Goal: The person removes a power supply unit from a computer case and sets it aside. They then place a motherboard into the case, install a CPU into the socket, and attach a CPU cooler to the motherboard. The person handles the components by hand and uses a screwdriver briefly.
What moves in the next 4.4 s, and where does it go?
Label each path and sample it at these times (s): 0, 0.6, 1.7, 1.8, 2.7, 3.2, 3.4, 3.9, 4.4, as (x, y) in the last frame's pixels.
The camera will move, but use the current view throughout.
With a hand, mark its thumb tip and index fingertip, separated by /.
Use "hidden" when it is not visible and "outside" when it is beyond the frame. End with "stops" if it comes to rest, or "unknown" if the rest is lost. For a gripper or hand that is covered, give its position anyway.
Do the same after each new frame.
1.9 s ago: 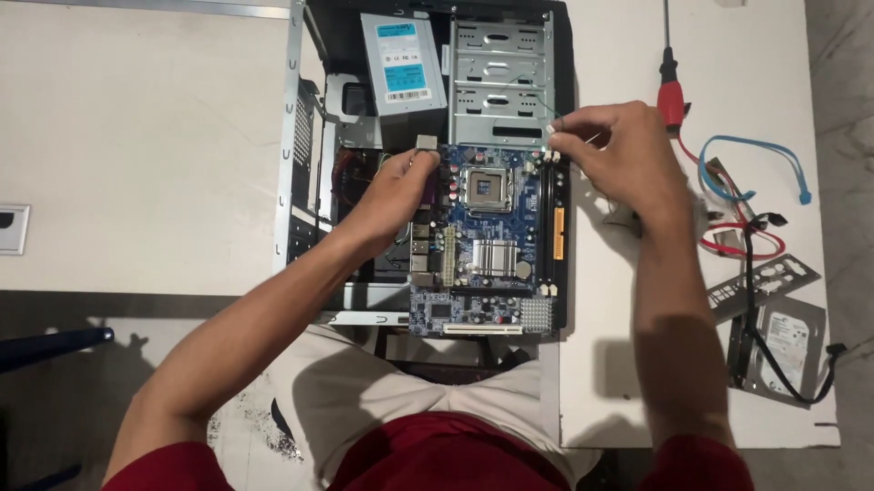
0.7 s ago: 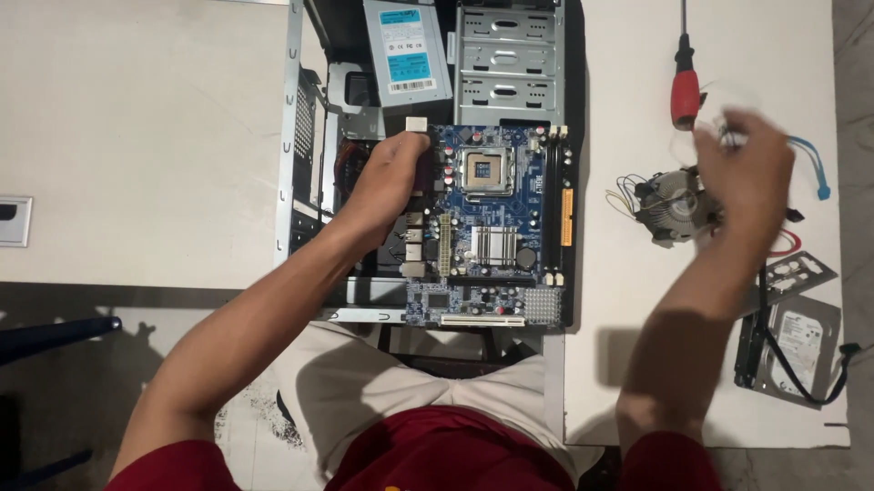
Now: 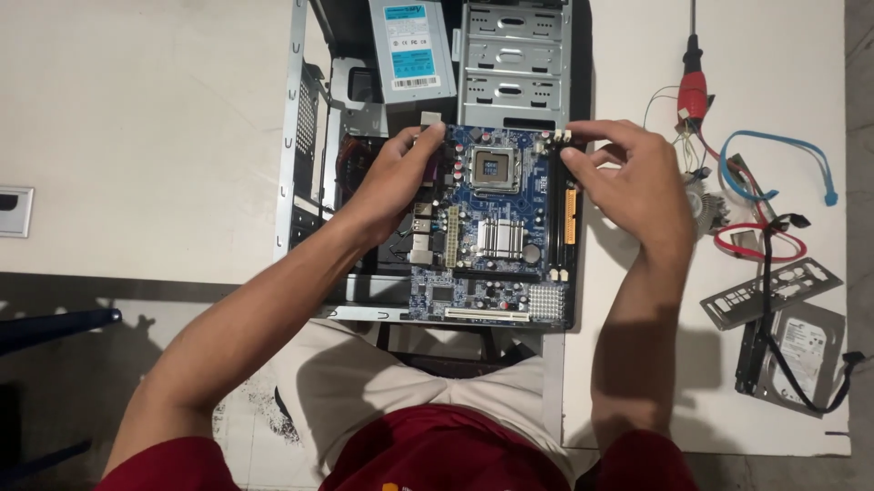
blue motherboard: (493, 225) (492, 225) (485, 196) (475, 171) (524, 198) (515, 203) (515, 202) (511, 209) (510, 213)
left hand: (436, 127)/(440, 135) (442, 153)/(427, 131) (415, 116)/(417, 98) (394, 102)/(391, 73) (442, 154)/(434, 185) (433, 188)/(430, 213) (435, 174)/(415, 182) (456, 179)/(425, 119) (453, 178)/(428, 113)
right hand: (574, 155)/(573, 125) (569, 150)/(569, 128) (600, 129)/(579, 107) (622, 137)/(570, 128) (615, 123)/(596, 119) (589, 123)/(589, 134) (594, 119)/(587, 131) (638, 124)/(628, 117) (846, 254)/(859, 227)

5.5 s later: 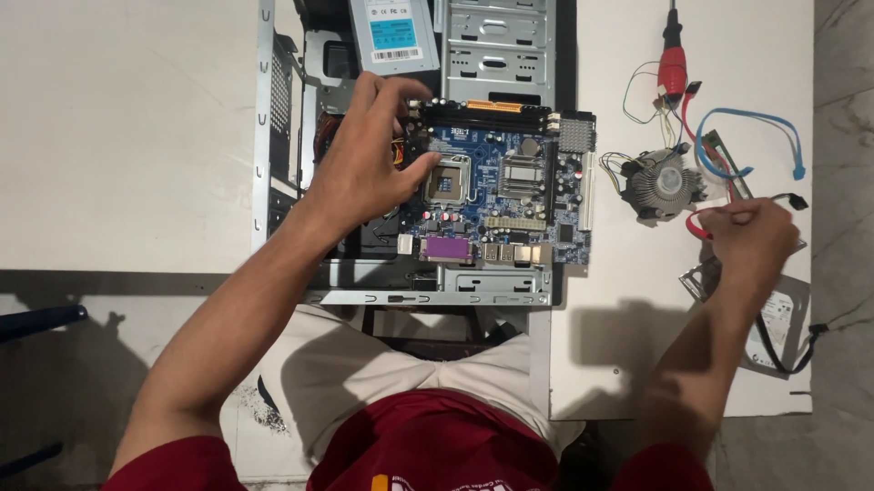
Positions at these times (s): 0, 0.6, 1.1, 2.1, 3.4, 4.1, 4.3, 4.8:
left hand: (439, 160)/(426, 105) (445, 177)/(447, 157) (437, 169)/(442, 163) (439, 169)/(437, 167) (457, 176)/(465, 156) (455, 155)/(468, 136) (452, 155)/(464, 135) (450, 142)/(461, 127)
right hand: (711, 218)/(726, 217) (594, 183)/(569, 176) (493, 200)/(481, 199) (479, 201)/(475, 190) (488, 172)/(482, 148) (472, 179)/(484, 111) (467, 175)/(468, 122) (468, 171)/(460, 129)

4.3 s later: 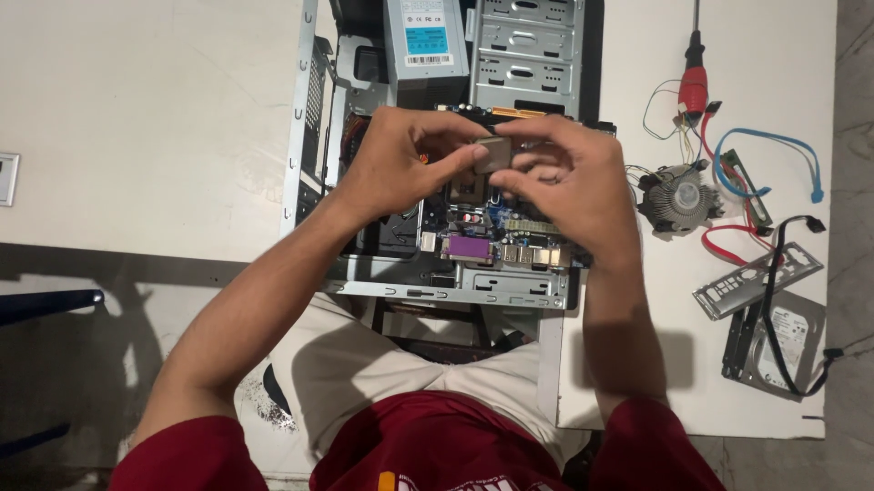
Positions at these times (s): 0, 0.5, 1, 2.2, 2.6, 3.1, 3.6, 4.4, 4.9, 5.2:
square silver CPU chip: (493, 153) (490, 149) (489, 142) (471, 184) stops
left hand: (482, 155)/(495, 137) (481, 142)/(491, 129) (473, 156)/(475, 142) (450, 152)/(464, 150) (453, 153)/(466, 151) (453, 154)/(465, 153) (453, 154)/(465, 152) (453, 155)/(464, 154) (454, 158)/(466, 156) (458, 161)/(471, 160)
right hand: (494, 175)/(499, 125) (495, 172)/(491, 130) (513, 153)/(510, 120) (482, 173)/(472, 160) stops

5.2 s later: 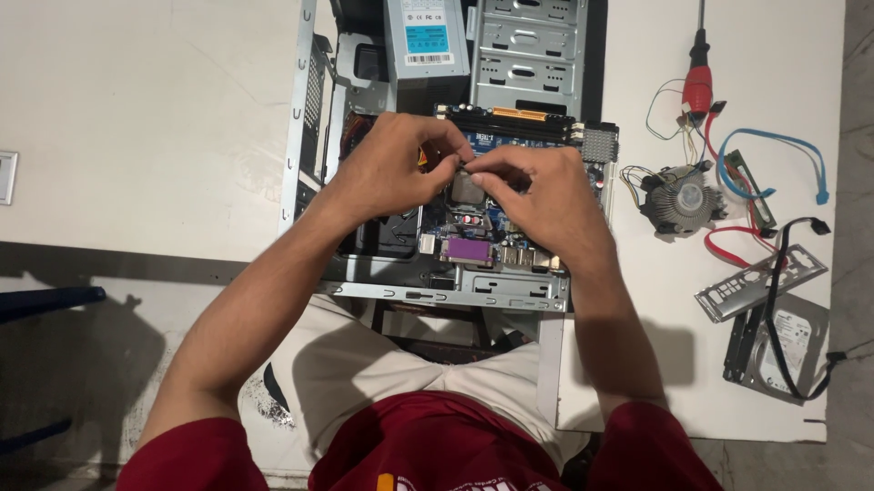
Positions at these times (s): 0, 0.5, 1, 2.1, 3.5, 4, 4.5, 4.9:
left hand: (457, 161)/(470, 160) (460, 163)/(471, 160) (457, 169)/(469, 161) (458, 175)/(461, 152) (464, 170)/(464, 159) (483, 241)/(470, 156) (479, 239)/(469, 158) (472, 182)/(467, 155)
right hand: (476, 176)/(467, 165) (476, 178)/(466, 171) (472, 183)/(471, 169) (471, 188)/(469, 173) (490, 176)/(480, 163) (503, 200)/(493, 170) (507, 201)/(496, 173) (506, 202)/(499, 174)

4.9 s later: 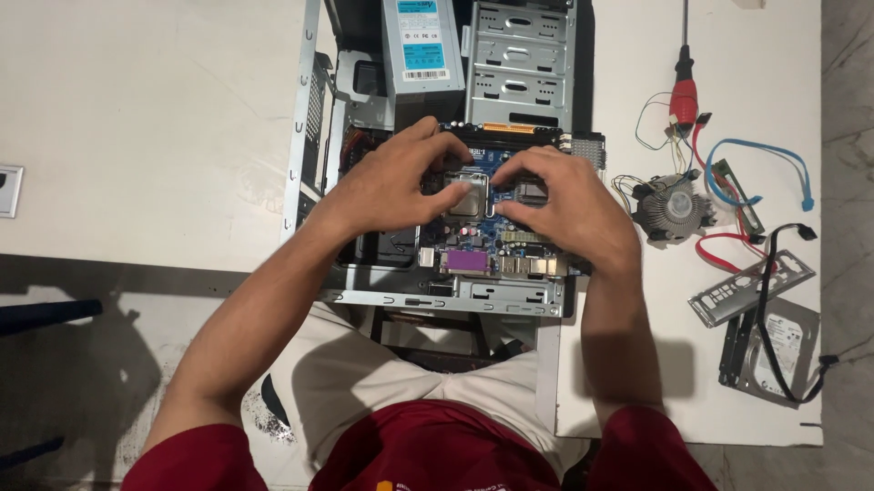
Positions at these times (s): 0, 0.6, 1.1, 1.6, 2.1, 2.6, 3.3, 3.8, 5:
left hand: (468, 191)/(463, 165) (454, 181)/(458, 174) (457, 180)/(457, 174) (454, 175)/(457, 172) (456, 177)/(457, 174) (455, 181)/(453, 177) (456, 182)/(455, 177) (458, 181)/(457, 176) (453, 156)/(458, 146)
right hand: (502, 210)/(494, 182) (498, 214)/(497, 184) (494, 216)/(494, 184) (493, 222)/(493, 185) (491, 221)/(493, 183) (489, 222)/(492, 196) (492, 221)/(495, 206) (488, 218)/(495, 205) (496, 183)/(491, 186)

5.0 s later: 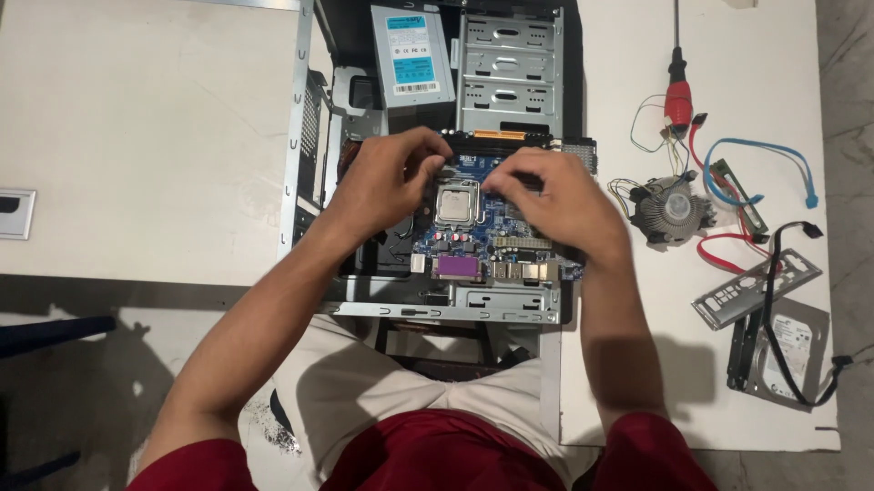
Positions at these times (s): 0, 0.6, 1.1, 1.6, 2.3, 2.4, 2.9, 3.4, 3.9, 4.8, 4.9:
left hand: (443, 166)/(448, 157) (443, 181)/(417, 142) (453, 201)/(432, 124) (454, 202)/(436, 128) (460, 204)/(435, 130) (458, 204)/(435, 131) (453, 204)/(433, 132) (452, 207)/(430, 139) stops
right hand: (486, 192)/(482, 195) (490, 214)/(489, 207) (561, 186)/(600, 121) (596, 160)/(593, 126) (612, 140)/(602, 123) (614, 139)/(602, 119) (610, 144)/(599, 124) (610, 135)/(602, 124) (612, 130)/(602, 127) (607, 142)/(602, 139) (614, 137)/(603, 140)

